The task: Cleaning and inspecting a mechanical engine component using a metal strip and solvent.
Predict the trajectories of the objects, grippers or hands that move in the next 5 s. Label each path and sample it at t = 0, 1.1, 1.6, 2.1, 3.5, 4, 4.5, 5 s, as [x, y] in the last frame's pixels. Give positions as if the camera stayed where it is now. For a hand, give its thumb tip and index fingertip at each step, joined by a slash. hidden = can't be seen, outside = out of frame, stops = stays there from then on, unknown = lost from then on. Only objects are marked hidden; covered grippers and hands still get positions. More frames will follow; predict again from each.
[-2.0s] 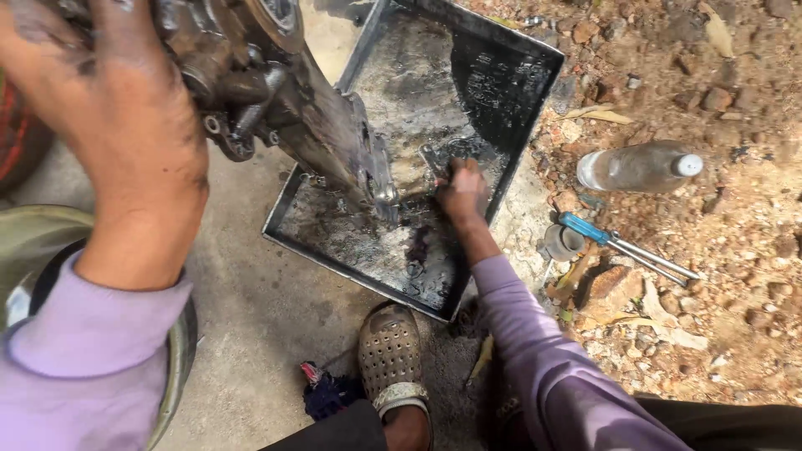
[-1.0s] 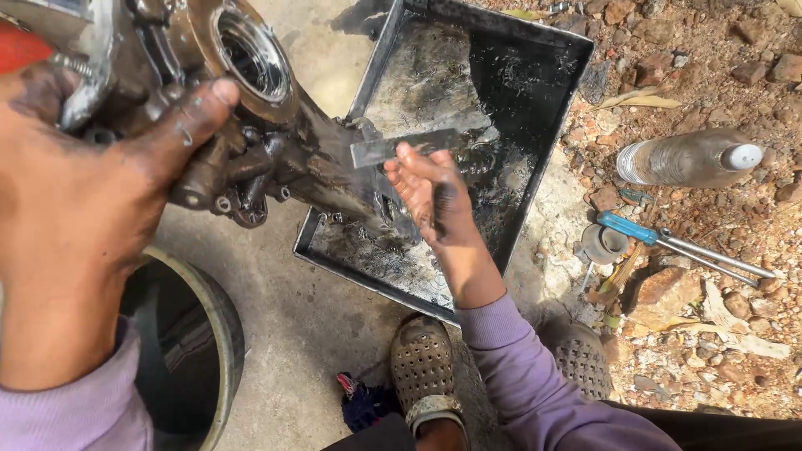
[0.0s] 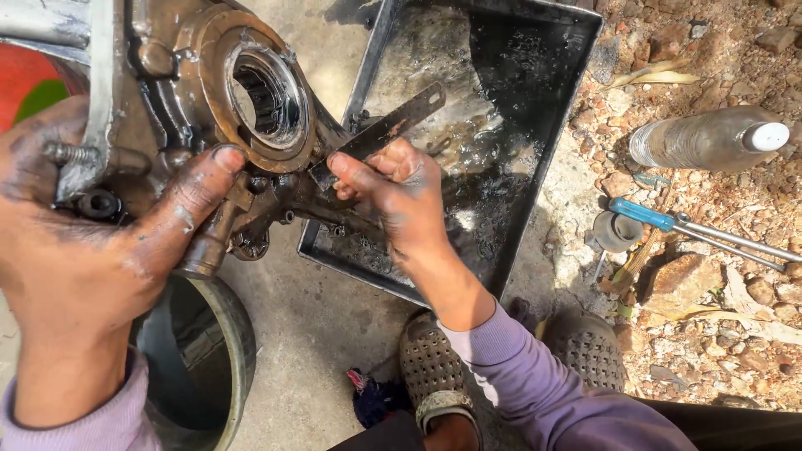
metal engine oil pump housing with pickup strainer: [194, 106] [198, 103] [183, 101] [171, 84] hidden [214, 5] outside outside
flat metal hacksaw blade strip: [380, 134] [393, 132] [391, 147] [413, 31] [398, 37] [398, 1] [401, 28] [394, 1]
left hand: [227, 158]/[173, 112] [217, 178]/[189, 146] [210, 186]/[180, 153] [186, 174]/[146, 145] unknown
right hand: [338, 167]/[361, 172] [361, 127]/[360, 143] [357, 138]/[357, 147] [359, 74]/[360, 62] [363, 64]/[396, 50] [359, 46]/[379, 53] [342, 88]/[350, 82] [347, 63]/[376, 64]

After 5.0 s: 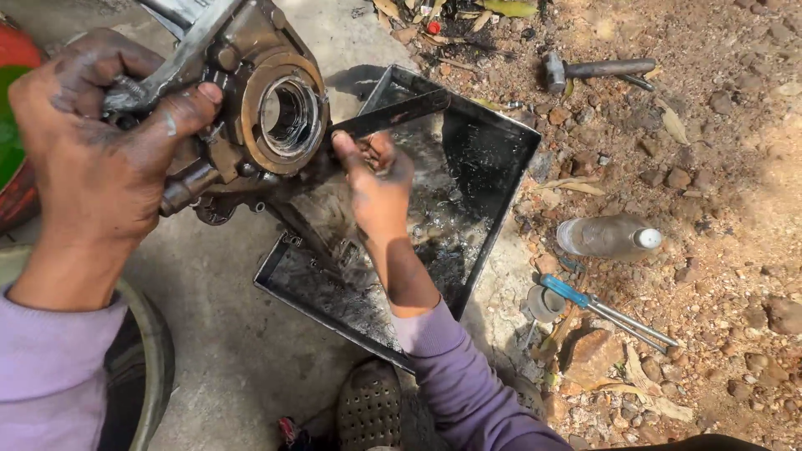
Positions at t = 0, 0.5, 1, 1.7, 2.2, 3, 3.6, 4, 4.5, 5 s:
metal engine oil pump housing with pickup strainer: [257, 88] [258, 97] [257, 90] [301, 93] [304, 85] [276, 77] [278, 84] [280, 85] [281, 85] [289, 87]
flat metal hacksaw blade strip: [391, 115] [389, 132] [423, 131] [429, 140] [424, 203] [438, 144] [409, 110] [402, 113] [440, 123] [398, 140]
left hand: [217, 98]/[188, 106] [208, 105]/[165, 100] [203, 113]/[171, 106] [278, 112]/[254, 104] [270, 109]/[241, 105] [234, 104]/[201, 96] [237, 115]/[201, 112] [242, 114]/[205, 110] [238, 114]/[205, 104] [247, 112]/[212, 102]
right hand: [345, 149]/[368, 154] [339, 152]/[342, 151] [368, 143]/[373, 131] [380, 164]/[381, 151] [398, 213]/[388, 196] [394, 192]/[396, 177] [363, 112]/[354, 104] [346, 121]/[351, 120] [427, 122]/[435, 90] [353, 126]/[359, 115]

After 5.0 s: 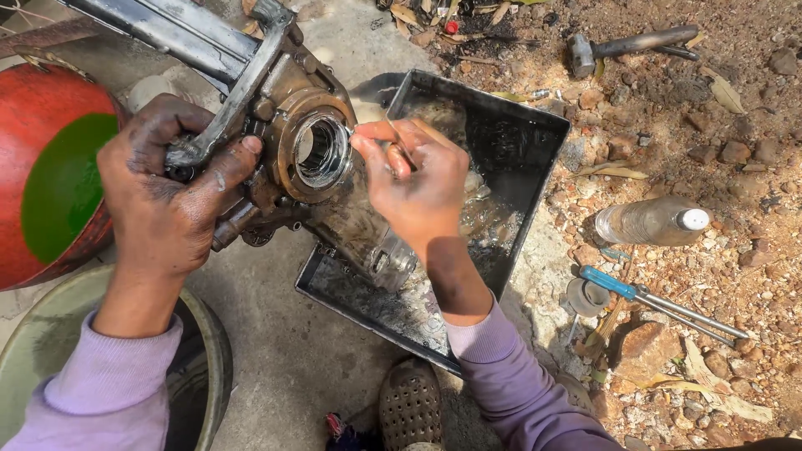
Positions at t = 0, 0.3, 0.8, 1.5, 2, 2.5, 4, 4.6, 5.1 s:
metal engine oil pump housing with pickup strainer: [286, 119] [287, 122] [289, 122] [296, 117] [284, 116] [287, 114] [324, 124] [331, 121] [301, 128]
flat metal hacksaw blade strip: [401, 153] [357, 129] [480, 112] [383, 223] [435, 160] [372, 250] [433, 197] [368, 234] [547, 150]
left hand: [249, 148]/[218, 143] [253, 151]/[221, 147] [253, 147]/[220, 144] [264, 141]/[228, 133] [251, 146]/[218, 138] [237, 130]/[227, 143] [253, 106]/[281, 143] [258, 111]/[280, 155] [244, 132]/[247, 175]
right hand: [355, 145]/[359, 133] [355, 138]/[361, 122] [437, 125]/[437, 114] [374, 197]/[362, 172] [415, 157]/[415, 158] [329, 217]/[338, 185] [355, 181]/[358, 164] [315, 203]/[302, 188] [574, 122]/[541, 114]

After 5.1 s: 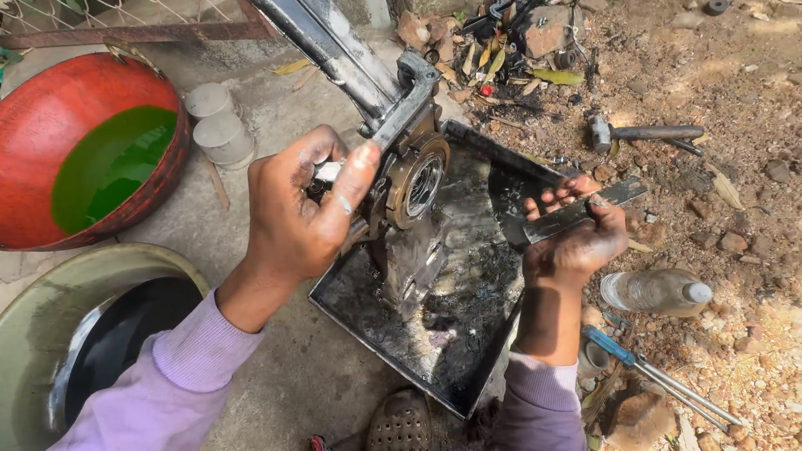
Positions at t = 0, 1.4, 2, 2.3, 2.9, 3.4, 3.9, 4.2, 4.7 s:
metal engine oil pump housing with pickup strainer: [403, 150] [484, 209] [489, 207] [491, 206] [492, 200] [476, 211] [488, 214] [501, 200] [501, 216]
flat metal hacksaw blade strip: [584, 210] [607, 109] [628, 133] [629, 133] [622, 106] [583, 120] [666, 169] [616, 98] [621, 91]
left hand: [360, 144]/[343, 181] [482, 285]/[450, 250] [489, 288]/[440, 227] [488, 278]/[449, 235] [489, 273]/[449, 250] [487, 272]/[446, 249] [475, 271]/[454, 224] [489, 272]/[464, 243] [478, 310]/[453, 276]
right hand: [611, 192]/[583, 179] [539, 121]/[541, 175] [556, 143]/[560, 176] [564, 131]/[583, 193] [551, 138]/[568, 202] [524, 143]/[541, 204] [597, 139]/[600, 102] [584, 88]/[546, 64] [572, 81]/[525, 70]

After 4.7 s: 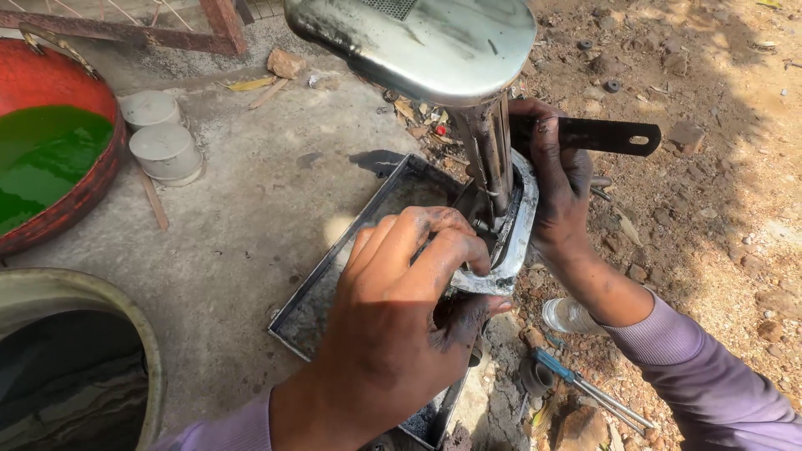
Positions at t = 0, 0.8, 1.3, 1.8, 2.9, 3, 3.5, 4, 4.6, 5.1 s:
metal engine oil pump housing with pickup strainer: [501, 225] [492, 220] [476, 210] [459, 205] [470, 235] [465, 237] [463, 232] [464, 237] [468, 230] [457, 207]
flat metal hacksaw blade strip: [583, 134] [566, 123] [552, 107] [534, 102] [532, 107] [527, 109] [525, 105] [530, 109] [546, 100] [569, 101]
left hand: [497, 307]/[482, 274] [482, 307]/[476, 273] [457, 272]/[461, 242] [444, 237]/[426, 210] [470, 303]/[452, 242] [470, 308]/[453, 241] [475, 312]/[435, 249] [405, 247]/[406, 237] [459, 317]/[444, 298] [426, 264]/[416, 250]
right hand: [550, 121]/[504, 109] [536, 115]/[487, 114] [514, 105]/[478, 109] [498, 100]/[463, 109] [486, 118]/[445, 120] [478, 133]/[453, 115] [481, 111]/[445, 128] [478, 136]/[463, 122] [496, 108]/[456, 122] [516, 103]/[482, 108]

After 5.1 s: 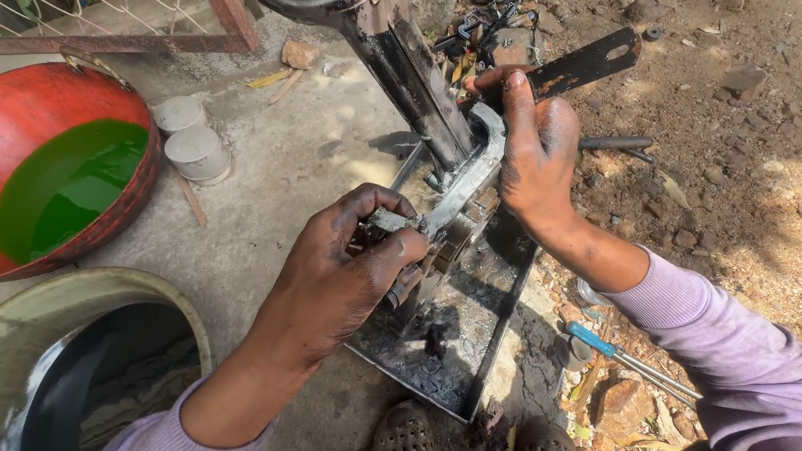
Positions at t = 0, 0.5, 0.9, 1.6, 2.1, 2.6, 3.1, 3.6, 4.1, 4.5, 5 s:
metal engine oil pump housing with pickup strainer: [454, 190] [440, 184] [437, 176] [427, 167] [407, 156] [418, 154] [449, 164] [429, 158] [427, 158] [381, 161] [365, 174]
flat metal hacksaw blade strip: [566, 73] [555, 59] [598, 266] [515, 230] [548, 203] [521, 237] [503, 258] [484, 229] [477, 238] [554, 214] [510, 225]
left hand: [420, 247]/[413, 235] [424, 242]/[394, 199] [436, 240]/[397, 203] [429, 238]/[399, 194] [428, 219]/[409, 193] [435, 234]/[416, 194] [429, 250]/[420, 201] [412, 242]/[403, 191] [416, 241]/[405, 197] [413, 214]/[399, 194] [436, 233]/[407, 225]
right hand: [510, 79]/[478, 89] [513, 51]/[501, 42] [470, 234]/[465, 224] [453, 225]/[420, 210] [498, 197]/[486, 178] [470, 218]/[461, 207] [487, 257]/[507, 235] [467, 231]/[479, 217] [470, 236]/[480, 221] [508, 199]/[526, 166] [475, 215]/[487, 198]

